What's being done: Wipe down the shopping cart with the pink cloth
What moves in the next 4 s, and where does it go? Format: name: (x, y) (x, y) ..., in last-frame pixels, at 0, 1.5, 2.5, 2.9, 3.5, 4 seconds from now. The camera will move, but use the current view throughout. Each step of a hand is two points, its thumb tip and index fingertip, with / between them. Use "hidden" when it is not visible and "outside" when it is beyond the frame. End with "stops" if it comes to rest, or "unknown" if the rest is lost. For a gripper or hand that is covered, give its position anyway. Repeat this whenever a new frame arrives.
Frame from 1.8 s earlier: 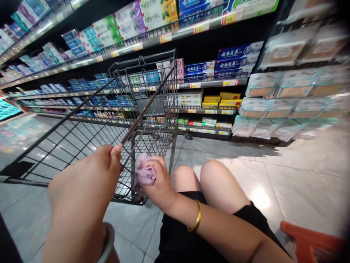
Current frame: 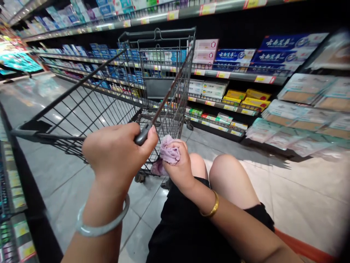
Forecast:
black wire shopping cart: (131, 110) (137, 97) (146, 94) (145, 93) (134, 97) (134, 101)
pink cloth: (168, 153) (184, 128) (201, 106) (208, 88) (196, 88) (194, 86)
left hand: (149, 129)/(135, 146) (185, 99)/(170, 104) (187, 97)/(171, 105) (192, 101)/(179, 103) (190, 100)/(181, 103) (192, 100)/(185, 102)
right hand: (166, 159)/(169, 149) (182, 130)/(182, 123) (198, 111)/(201, 102) (207, 95)/(204, 87) (198, 92)/(189, 90) (198, 91)/(191, 88)

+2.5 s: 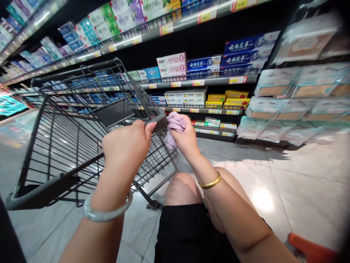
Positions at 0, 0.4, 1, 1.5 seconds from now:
black wire shopping cart: (98, 135) (99, 133) (89, 139) (92, 142)
pink cloth: (174, 126) (172, 110) (158, 114) (157, 111)
left hand: (151, 125)/(139, 135) (158, 126)/(147, 130) (156, 126)/(150, 130) (159, 126)/(154, 127)
right hand: (172, 132)/(173, 122) (173, 117)/(167, 111) (161, 117)/(151, 117) (163, 115)/(153, 114)

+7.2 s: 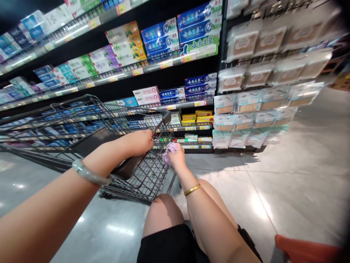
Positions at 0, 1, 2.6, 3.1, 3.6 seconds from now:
black wire shopping cart: (101, 145) (128, 137) (133, 137) stops
pink cloth: (170, 152) (170, 132) (174, 135) (177, 140) (176, 138)
left hand: (151, 141)/(149, 141) (167, 129)/(165, 128) (170, 124)/(168, 126) unknown
right hand: (170, 152)/(169, 145) (170, 136)/(170, 127) (175, 139)/(174, 130) (177, 140)/(176, 134) (177, 140)/(177, 133)

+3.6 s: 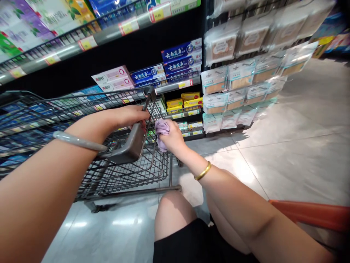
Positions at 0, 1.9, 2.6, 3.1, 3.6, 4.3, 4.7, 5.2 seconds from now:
black wire shopping cart: (90, 146) hidden (62, 154) (72, 154) (63, 163) (65, 163) (78, 157) (54, 167)
pink cloth: (162, 132) (152, 132) (141, 134) (157, 127) (175, 127) (180, 126) (180, 129) (185, 128)
right hand: (164, 136)/(161, 127) (153, 138)/(152, 126) (147, 143)/(143, 130) (157, 137)/(154, 125) (175, 129)/(172, 119) (181, 126)/(179, 117) (181, 129)/(179, 121) (186, 128)/(184, 121)

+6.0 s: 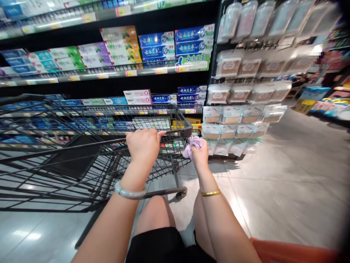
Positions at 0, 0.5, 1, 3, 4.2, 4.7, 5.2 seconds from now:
black wire shopping cart: (101, 153) (100, 153) (101, 154) (94, 154) (86, 161) (82, 162) (80, 160)
pink cloth: (192, 146) (194, 145) (185, 144) (182, 151) (182, 162) (177, 160) (170, 157)
right hand: (193, 148)/(195, 141) (194, 146)/(198, 140) (185, 149)/(186, 142) (183, 154)/(187, 148) (184, 158)/(189, 156) unknown

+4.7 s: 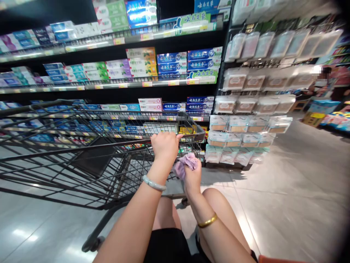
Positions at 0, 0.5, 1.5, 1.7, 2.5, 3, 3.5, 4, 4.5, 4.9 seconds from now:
black wire shopping cart: (112, 155) (111, 153) (115, 152) (114, 151) (107, 151) (109, 153) (126, 153) (124, 154) (124, 154) (128, 153)
pink cloth: (187, 161) (181, 158) (177, 146) (178, 158) (159, 154) (168, 147) (191, 144) (194, 148) (195, 147) (197, 148)
left hand: (181, 135)/(172, 139) (181, 134)/(172, 140) (168, 136)/(167, 139) (157, 135)/(151, 139) (156, 137)/(147, 144) (159, 138)/(151, 146) (168, 138)/(159, 146) (169, 138)/(161, 146) (168, 138)/(161, 145) (169, 141)/(161, 143)

